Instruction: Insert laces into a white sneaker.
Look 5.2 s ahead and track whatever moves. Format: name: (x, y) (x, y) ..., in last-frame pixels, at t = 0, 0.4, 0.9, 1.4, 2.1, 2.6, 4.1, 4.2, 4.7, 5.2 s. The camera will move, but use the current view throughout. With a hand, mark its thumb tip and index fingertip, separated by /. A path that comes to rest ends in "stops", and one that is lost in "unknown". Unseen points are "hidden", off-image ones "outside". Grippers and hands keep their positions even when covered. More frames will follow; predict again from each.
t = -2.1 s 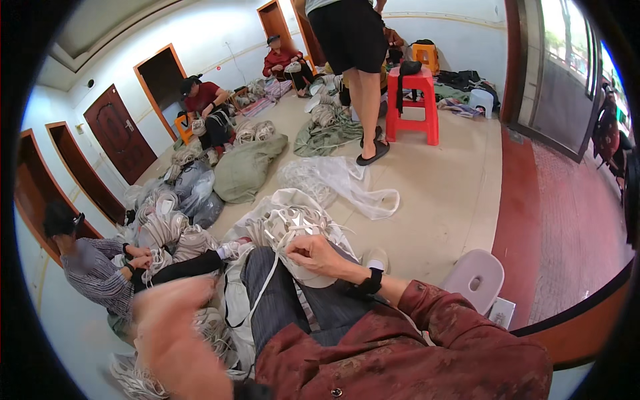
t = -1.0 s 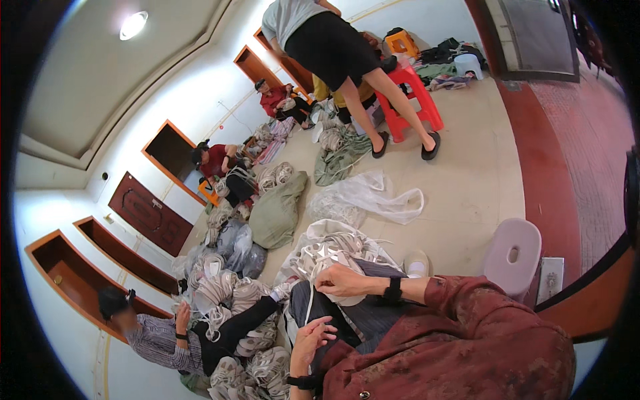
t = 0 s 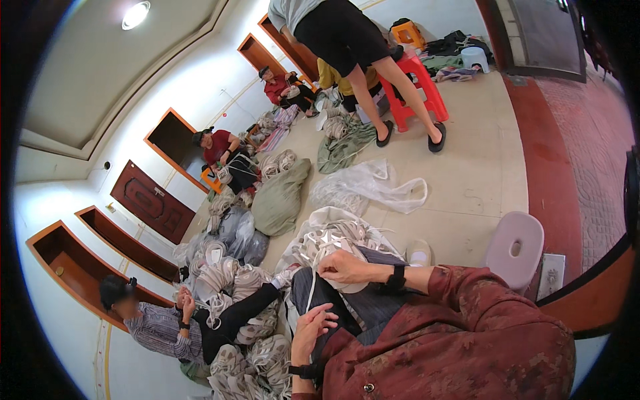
left hand: (324, 311)/(330, 305) (324, 310)/(330, 304) (263, 347)/(189, 273) (153, 367)/(139, 345) (159, 378)/(141, 368) (185, 384)/(155, 371) (185, 377)/(159, 365) (187, 377)/(162, 365) (206, 366)/(182, 352) (206, 366)/(184, 355)
right hand: (322, 275)/(322, 273) (323, 274)/(322, 271) (332, 268)/(332, 265) stops

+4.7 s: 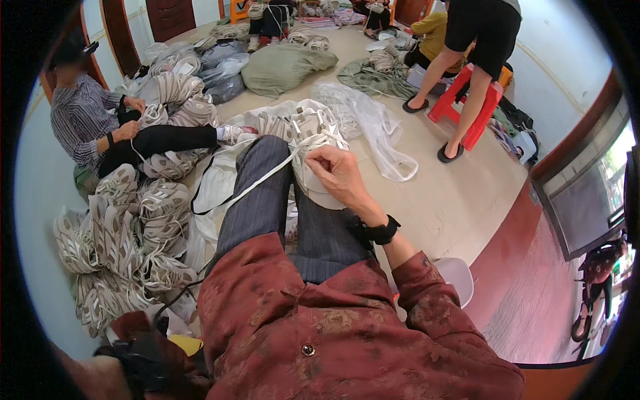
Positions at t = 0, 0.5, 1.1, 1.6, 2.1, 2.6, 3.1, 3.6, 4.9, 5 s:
left hand: (91, 191)/(72, 142) (91, 190)/(72, 150) (73, 194)/(57, 161) (100, 196)/(87, 158) (108, 192)/(99, 158) (131, 173)/(129, 141) (186, 161)/(194, 128) (277, 155)/(284, 146) (344, 318)/(375, 294) (313, 243)/(330, 230)

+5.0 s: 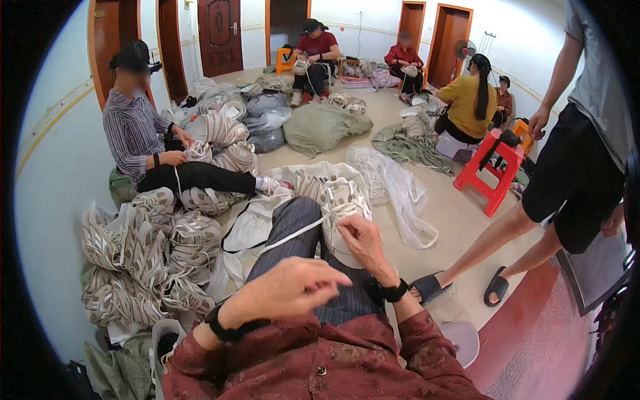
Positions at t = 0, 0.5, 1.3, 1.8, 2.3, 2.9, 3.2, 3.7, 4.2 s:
white and beige sneaker: (345, 217) (344, 217) (347, 221) (349, 221) (343, 213) (338, 208) stops
flat white shoelace: (318, 222) (320, 219) (321, 222) (335, 213) (332, 210) (318, 202) (305, 200) (293, 197) (288, 193)
left hand: (334, 291)/(349, 283) (300, 256)/(309, 260) (307, 229)/(314, 225) (327, 221)/(327, 207) (323, 211)/(318, 214) (286, 195)/(284, 207) (257, 193)/(255, 203) (225, 183)/(225, 192) (227, 168)/(228, 180)
right hand: (341, 227)/(342, 226) (340, 225)/(341, 223) (343, 227)/(343, 225) (347, 236)/(344, 232) (343, 241)/(341, 235) (347, 236)/(343, 233) (356, 230)/(351, 228) (373, 215)/(368, 215) (370, 213)/(365, 215)

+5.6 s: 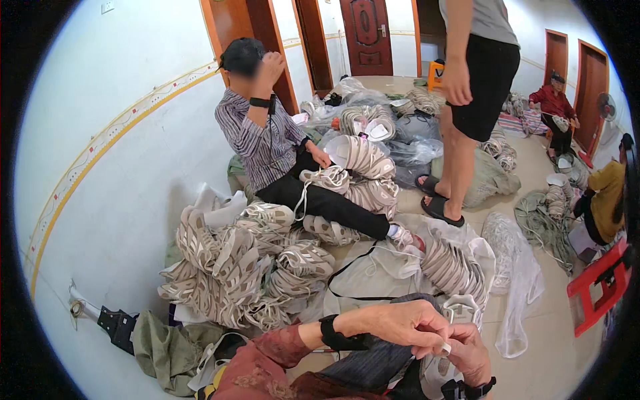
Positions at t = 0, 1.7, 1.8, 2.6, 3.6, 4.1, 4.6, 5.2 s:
flat white shoelace: (445, 348) (399, 340) (398, 340) (424, 339) stops
left hand: (442, 346)/(434, 353) (417, 368)/(434, 343) (421, 373)/(437, 349) (409, 341)/(406, 350) (408, 333)/(406, 344) stops
right hand: (443, 343)/(436, 345) (432, 363)/(433, 360) (427, 365)/(428, 361) (448, 348)/(448, 349) stops

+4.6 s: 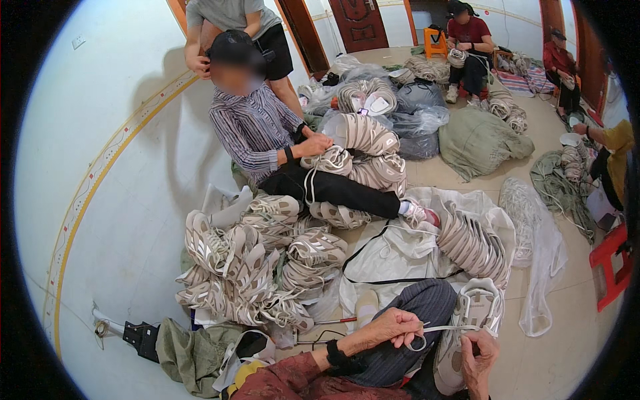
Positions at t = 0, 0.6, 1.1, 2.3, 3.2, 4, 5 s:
flat white shoelace: (438, 328) (438, 327) (437, 328) (437, 328) (436, 328) (438, 331) (457, 325)
left hand: (421, 323)/(420, 335) (420, 322)/(420, 334) (421, 322)/(420, 334) (420, 322)/(419, 333) (419, 320)/(419, 333) (421, 324)/(419, 337) (450, 319)/(449, 321)
right hand: (464, 339)/(465, 341) (464, 338)/(465, 340) (464, 338)/(464, 340) (464, 338)/(465, 339) (464, 338)/(465, 340) (466, 340)/(467, 342) (473, 333)/(474, 329)

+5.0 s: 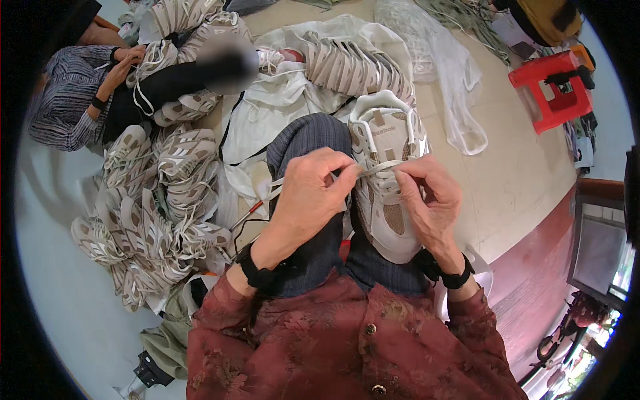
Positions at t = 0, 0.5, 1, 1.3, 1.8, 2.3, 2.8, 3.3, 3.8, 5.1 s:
flat white shoelace: (368, 171) (368, 171) (368, 170) (370, 168) (360, 168) (347, 184) (350, 183) (390, 165) (402, 148) (415, 134)
left hand: (353, 166)/(355, 167) (362, 175)/(356, 176) (363, 171)/(353, 174) (364, 169)/(356, 176) (357, 169)/(347, 174) (335, 145)/(351, 128) (342, 144)/(355, 140) (338, 148)/(352, 148) (376, 183)/(368, 165) (355, 177)/(364, 164)
right hand: (399, 176)/(397, 170) (396, 159)/(398, 150) (387, 160)/(385, 151) (384, 164)/(382, 159) (374, 171)/(375, 167) (374, 170)/(368, 157) (382, 177)/(368, 154) (432, 109)/(421, 95) (452, 130)/(448, 112) (500, 72)/(495, 73)

